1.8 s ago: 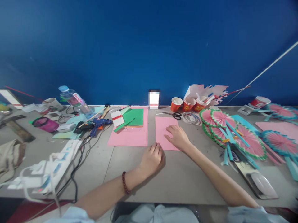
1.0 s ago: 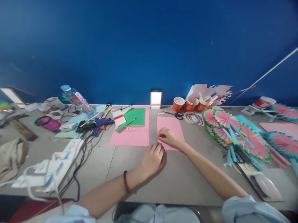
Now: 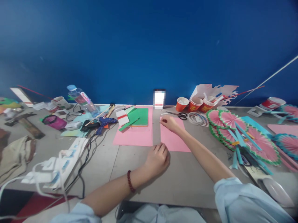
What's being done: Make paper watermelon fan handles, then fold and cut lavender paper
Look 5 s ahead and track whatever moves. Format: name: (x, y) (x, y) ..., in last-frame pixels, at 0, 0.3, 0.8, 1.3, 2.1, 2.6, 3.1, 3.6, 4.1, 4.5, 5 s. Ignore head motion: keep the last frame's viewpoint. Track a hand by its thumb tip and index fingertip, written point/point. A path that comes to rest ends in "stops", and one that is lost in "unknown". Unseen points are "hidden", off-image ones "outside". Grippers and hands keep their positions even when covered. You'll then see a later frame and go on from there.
right hand: (161, 122)/(162, 124) (161, 118)/(161, 120) (161, 127)/(160, 128) (163, 141)/(163, 142) (163, 136)/(164, 138) (163, 132)/(162, 133) (162, 129)/(162, 131) (162, 123)/(163, 125) (162, 117)/(161, 120) (162, 116)/(162, 119) (163, 138)/(163, 141)

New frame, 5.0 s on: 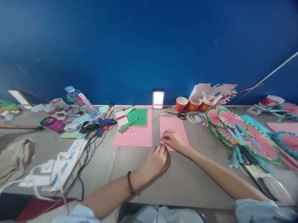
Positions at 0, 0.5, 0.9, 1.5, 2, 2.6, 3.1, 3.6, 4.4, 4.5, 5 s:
right hand: (162, 139)/(163, 141) (161, 141)/(162, 143) (161, 140)/(163, 143) (161, 137)/(162, 140) (161, 134)/(162, 136) (161, 131)/(162, 133) (161, 126)/(162, 128) (161, 120)/(162, 123) (161, 121)/(161, 124) (162, 128)/(162, 129) (163, 141)/(162, 142)

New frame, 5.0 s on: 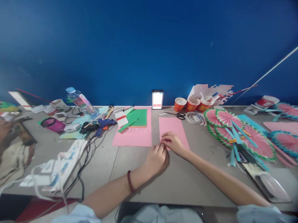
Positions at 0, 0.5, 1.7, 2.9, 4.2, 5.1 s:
left hand: (166, 155)/(166, 149) (166, 154)/(166, 149) (165, 155)/(166, 149) (166, 155)/(167, 148) (166, 155)/(167, 148) (166, 150)/(164, 138)
right hand: (162, 141)/(161, 142) (162, 141)/(160, 142) (160, 135)/(160, 137) (161, 126)/(160, 128) unknown

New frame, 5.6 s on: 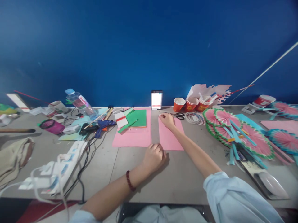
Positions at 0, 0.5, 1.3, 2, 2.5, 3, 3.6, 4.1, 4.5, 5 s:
folded pink paper sheet: (171, 134) (172, 133) (172, 132) (171, 135) (177, 147) (178, 158) (177, 157) (175, 156) (172, 153) (170, 150)
left hand: (164, 152)/(164, 152) (165, 152)/(166, 144) (165, 148)/(165, 140) (165, 145)/(158, 131) (160, 140)/(165, 140) (162, 143)/(163, 143) (161, 143)/(161, 144) (159, 141)/(159, 143) (157, 138)/(155, 140) (154, 137)/(154, 139)
right hand: (161, 117)/(160, 118) (175, 139)/(173, 133) (178, 146)/(174, 146) (174, 149)/(173, 149) (171, 147)/(166, 143) (169, 141)/(167, 143) (168, 142)/(166, 143) (172, 139)/(170, 140) (181, 134)/(179, 135) (193, 129)/(191, 130)

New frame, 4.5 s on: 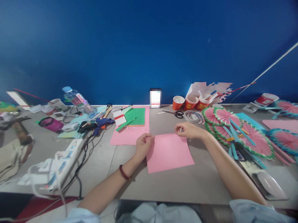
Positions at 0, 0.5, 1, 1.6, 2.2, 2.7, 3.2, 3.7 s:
folded pink paper sheet: (169, 152) (167, 148) (171, 153) (170, 159) (171, 160) (172, 159) (181, 157) (180, 148)
left hand: (154, 137)/(153, 139) (152, 135)/(151, 138) (155, 139)/(155, 139) (155, 144)/(157, 144) (155, 144)/(157, 144) stops
right hand: (179, 133)/(177, 134) (191, 128)/(190, 129) (169, 136)/(167, 139) (167, 140)/(165, 143) (167, 140)/(166, 143) (168, 139)/(166, 142) (175, 137)/(173, 141) (183, 131)/(182, 133)

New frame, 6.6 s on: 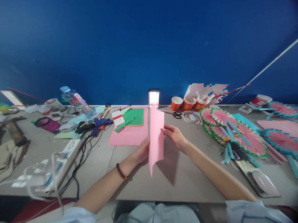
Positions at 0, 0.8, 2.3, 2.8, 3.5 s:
folded pink paper sheet: (156, 138) (162, 140) (162, 142) (161, 142) (163, 140)
left hand: (154, 138)/(160, 135) (139, 144)/(134, 130) (157, 130)/(157, 124) stops
right hand: (162, 129)/(158, 126) (183, 132)/(181, 126) (161, 129)/(159, 123) (161, 129)/(159, 123) (164, 127)/(162, 122)

